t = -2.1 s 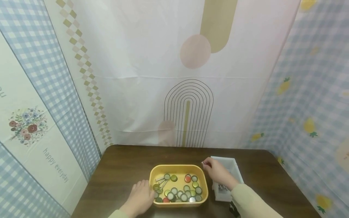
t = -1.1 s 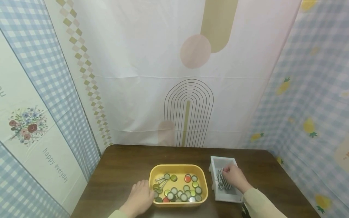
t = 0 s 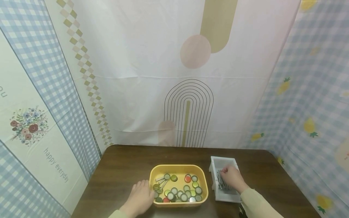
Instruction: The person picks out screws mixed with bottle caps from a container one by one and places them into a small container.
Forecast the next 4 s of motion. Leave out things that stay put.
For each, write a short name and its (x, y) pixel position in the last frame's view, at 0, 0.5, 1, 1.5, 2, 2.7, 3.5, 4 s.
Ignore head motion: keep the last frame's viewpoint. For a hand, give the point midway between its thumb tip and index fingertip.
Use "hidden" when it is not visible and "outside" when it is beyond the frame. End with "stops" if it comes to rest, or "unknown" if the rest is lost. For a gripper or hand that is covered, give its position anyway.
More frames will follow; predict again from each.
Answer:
silver screw: (164, 184) (164, 184) (164, 184) (164, 184) (164, 184) (170, 180) (173, 179) (174, 177)
right hand: (224, 174) (221, 168) (192, 163) (168, 180) (168, 181) (175, 183) (176, 182) (180, 180)

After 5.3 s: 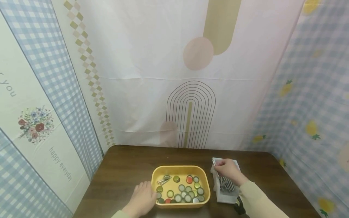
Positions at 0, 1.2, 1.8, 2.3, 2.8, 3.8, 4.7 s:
silver screw: (216, 165) (224, 172) (222, 174) (221, 175) (221, 177) (221, 177) hidden
right hand: (217, 168) (227, 174) (225, 176) (225, 178) (223, 172) (184, 172) (168, 180)

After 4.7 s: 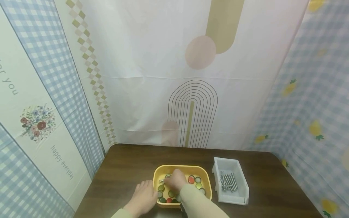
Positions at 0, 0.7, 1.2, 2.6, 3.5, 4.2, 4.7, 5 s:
silver screw: (166, 182) (166, 183) (170, 184) (203, 168) (226, 171) (228, 174) (226, 182) hidden
right hand: (169, 180) (170, 182) (175, 184) (204, 167) (228, 172) (230, 172) (227, 172) (218, 167)

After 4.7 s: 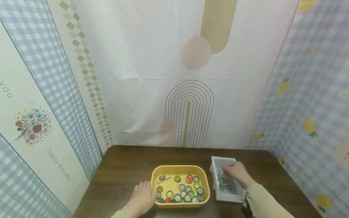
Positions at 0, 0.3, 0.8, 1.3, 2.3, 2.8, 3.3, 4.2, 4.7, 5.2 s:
silver screw: (164, 180) (164, 180) (164, 180) (164, 180) (165, 184) (165, 185) (170, 181) (178, 174) (185, 172) (203, 167)
right hand: (225, 170) (215, 165) (186, 171) (169, 178) (171, 181) (169, 182) unknown

